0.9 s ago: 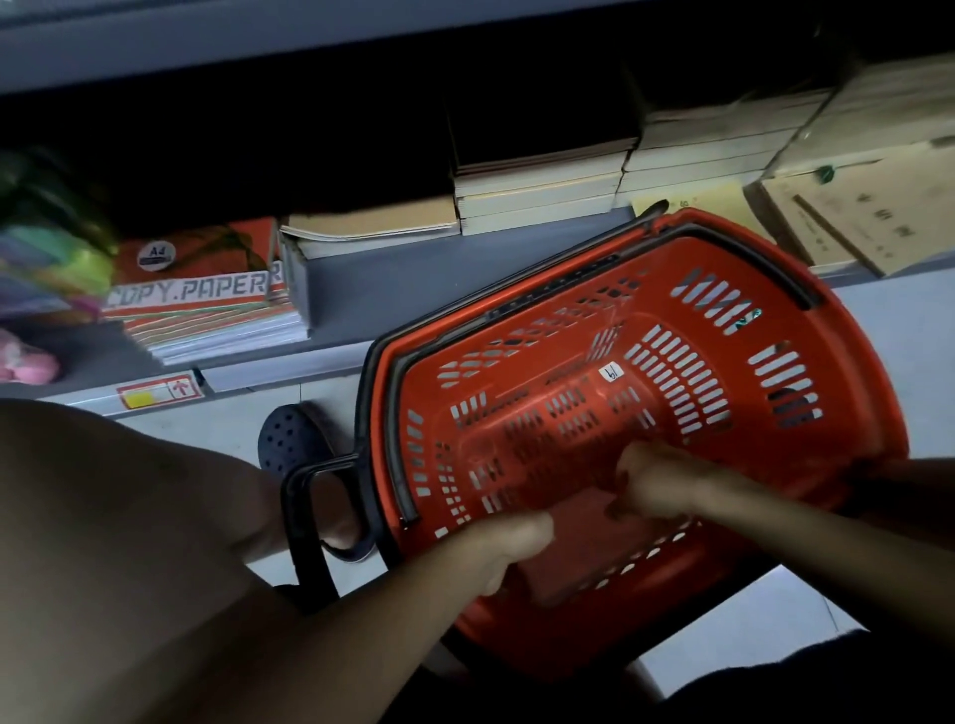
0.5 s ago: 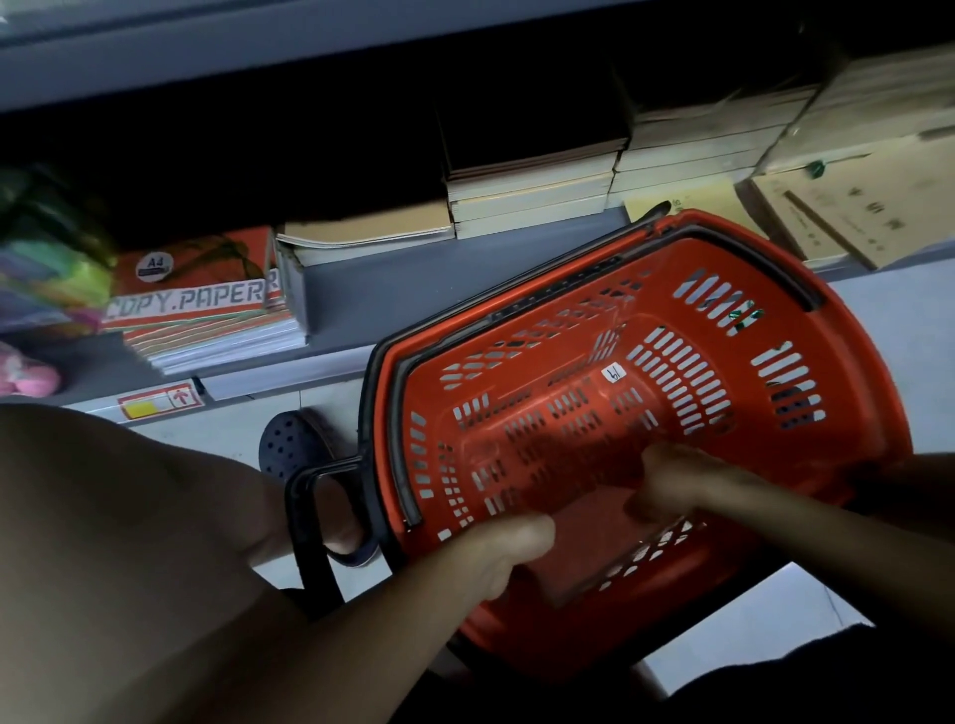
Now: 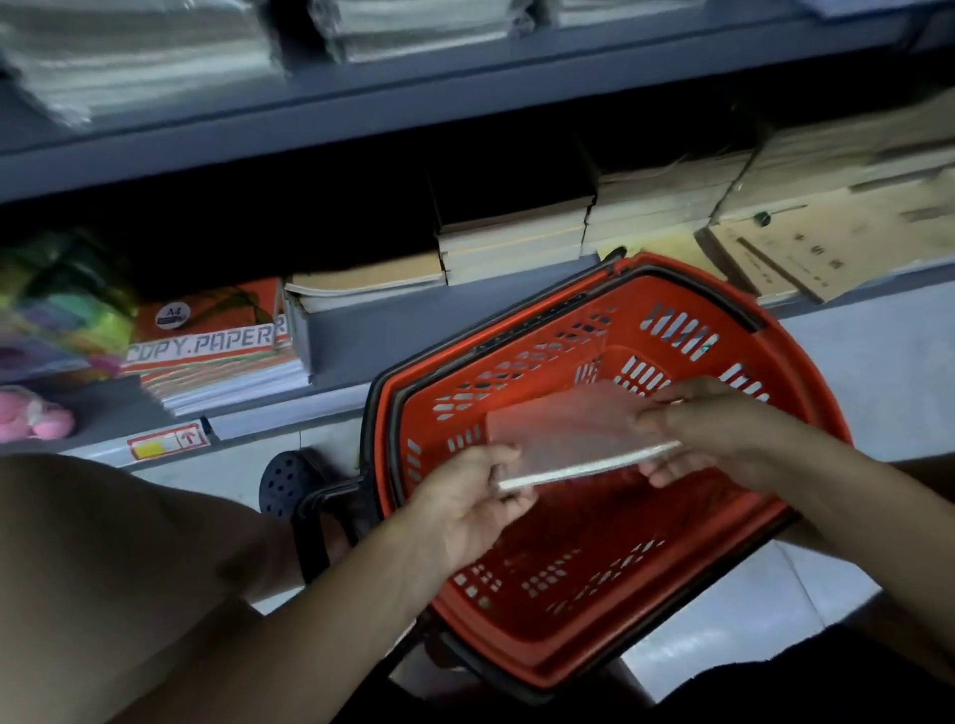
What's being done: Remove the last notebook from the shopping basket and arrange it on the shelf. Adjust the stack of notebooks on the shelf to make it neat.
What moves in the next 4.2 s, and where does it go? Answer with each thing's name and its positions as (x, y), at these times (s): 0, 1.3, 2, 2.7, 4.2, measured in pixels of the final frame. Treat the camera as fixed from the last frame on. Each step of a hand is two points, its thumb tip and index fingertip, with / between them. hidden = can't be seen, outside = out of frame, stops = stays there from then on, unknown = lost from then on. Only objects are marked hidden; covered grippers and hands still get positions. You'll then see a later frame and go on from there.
white spiral notebook in plastic wrap: (575, 437) (205, 21) outside outside outside
left hand: (530, 460)/(529, 452) outside outside outside outside
right hand: (625, 424)/(643, 406) (336, 56)/outside outside outside outside/(219, 17)

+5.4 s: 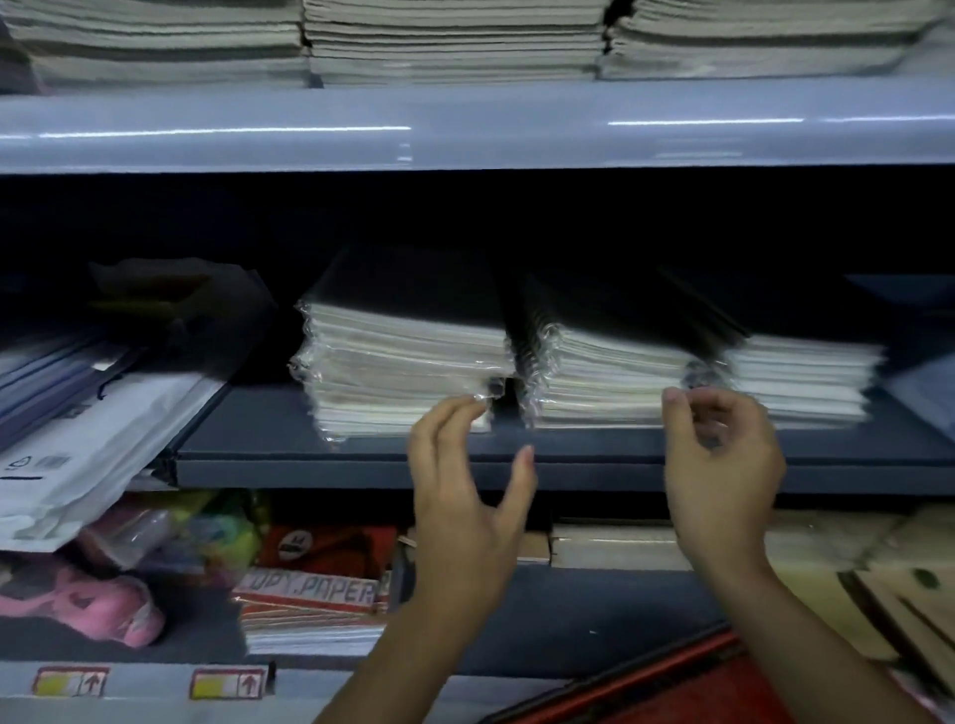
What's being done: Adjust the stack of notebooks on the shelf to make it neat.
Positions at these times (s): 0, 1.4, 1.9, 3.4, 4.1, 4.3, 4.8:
left hand: (517, 446)/(475, 401) (702, 457)/(685, 419) (766, 396)/(732, 331) (686, 429)/(679, 372) (574, 383)/(564, 308) (602, 387)/(614, 310) (587, 375)/(576, 327)
right hand: (674, 391)/(683, 391) (867, 404)/(892, 384) (823, 394)/(879, 341) (817, 494)/(850, 439) (672, 392)/(695, 350) (655, 385)/(684, 341) (663, 389)/(705, 344)

